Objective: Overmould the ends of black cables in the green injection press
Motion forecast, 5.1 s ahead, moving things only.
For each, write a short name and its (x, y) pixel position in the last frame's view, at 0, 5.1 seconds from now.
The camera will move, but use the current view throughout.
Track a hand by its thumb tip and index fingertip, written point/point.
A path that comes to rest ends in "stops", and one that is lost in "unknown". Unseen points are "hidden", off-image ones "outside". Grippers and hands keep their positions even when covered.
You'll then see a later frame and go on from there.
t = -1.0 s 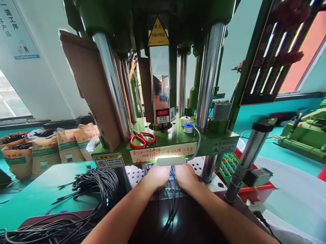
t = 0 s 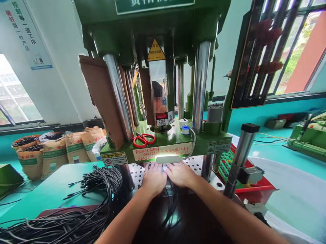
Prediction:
bunch of black cables: (172, 202) (176, 207)
left hand: (163, 172)/(163, 164) (156, 228)/(155, 217)
right hand: (166, 168)/(166, 164) (192, 188)/(194, 197)

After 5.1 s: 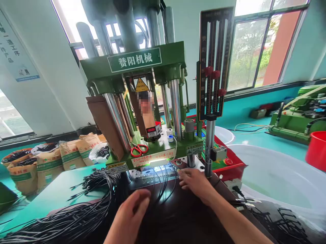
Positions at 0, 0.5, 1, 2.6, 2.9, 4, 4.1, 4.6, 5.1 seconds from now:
bunch of black cables: (164, 186) (161, 188) (147, 193) (161, 186) stops
bunch of black cables: hidden hidden hidden (210, 212) (203, 216) (199, 211) (198, 210) (190, 200) (197, 206)
left hand: (148, 201)/(149, 196) (154, 187)/(154, 182) unknown
right hand: (177, 171)/(179, 179) (166, 178)/(166, 181) (157, 185)/(154, 181) (203, 181)/(206, 180) (182, 178)/(180, 179) (181, 180)/(180, 179) (183, 176)/(182, 177) (194, 187)/(196, 188) (189, 177)/(186, 173)

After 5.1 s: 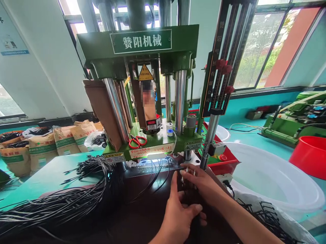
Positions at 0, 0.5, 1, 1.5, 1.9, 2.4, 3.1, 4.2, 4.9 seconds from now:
bunch of black cables: (191, 197) (193, 196) (189, 197) (190, 195) (191, 197) (192, 198) (178, 200) (189, 204) (191, 205)
left hand: (201, 205)/(176, 176) (195, 201)/(193, 195) (206, 215)/(194, 199) (199, 201)/(191, 198) (195, 199)/(194, 199) (194, 199)/(191, 196) (180, 191)/(180, 192) (201, 199)/(197, 205) (203, 199)/(199, 207)
right hand: (185, 169)/(182, 165) (189, 164)/(189, 173) (184, 174)/(179, 166) (185, 164)/(183, 170) (186, 164)/(184, 171) (184, 167)/(184, 175) (174, 165)/(169, 166) (200, 182)/(191, 180) (201, 184)/(192, 178)

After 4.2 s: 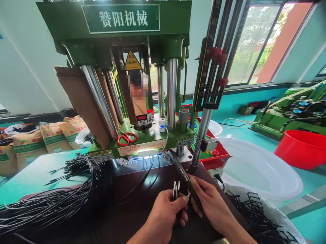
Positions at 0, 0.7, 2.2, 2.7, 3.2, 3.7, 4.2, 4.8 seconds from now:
bunch of black cables: (178, 202) (180, 203) (179, 202) (179, 203) (172, 196) (174, 198) (173, 199) (172, 201)
slotted metal holder bar: (185, 179) (187, 181) (190, 185) (189, 186) (190, 189) (191, 192) stops
left hand: (190, 197)/(186, 203) (192, 197)/(188, 205) (189, 193)/(188, 203) (189, 192)/(186, 203) (182, 192)/(178, 188) (188, 193)/(184, 197) (188, 193)/(183, 197) (174, 180)/(172, 183)
right hand: (190, 179)/(181, 177) (191, 182)/(183, 175) (195, 184)/(185, 179) (193, 186)/(185, 181) (194, 187)/(184, 182) (193, 187)/(184, 182) (190, 189)/(181, 184) (192, 187)/(182, 184)

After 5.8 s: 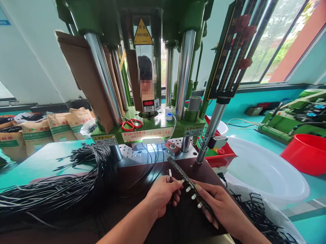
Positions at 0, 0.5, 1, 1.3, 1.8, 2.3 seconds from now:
slotted metal holder bar: (194, 188) (201, 190) (200, 192) (199, 192) (204, 193) (204, 194)
left hand: (187, 181)/(181, 188) (179, 176)/(177, 178) (184, 180)/(182, 186) (183, 181)/(181, 185) (180, 182)/(178, 185) (181, 176)/(181, 182)
right hand: (194, 185)/(185, 181) (206, 187)/(196, 184) (204, 188)/(193, 184) (202, 188)/(192, 185) (207, 189)/(196, 186) (209, 191)/(196, 187)

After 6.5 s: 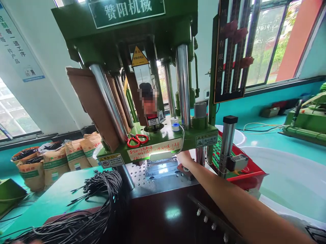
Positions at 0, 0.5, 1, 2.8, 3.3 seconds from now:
bunch of black cables: (204, 229) (204, 229) (204, 229) hidden (166, 199)
slotted metal holder bar: hidden (181, 184) (204, 188) (196, 185) (196, 185)
right hand: (172, 147)/(173, 147) (202, 176)/(197, 178) (221, 191)/(218, 191) unknown

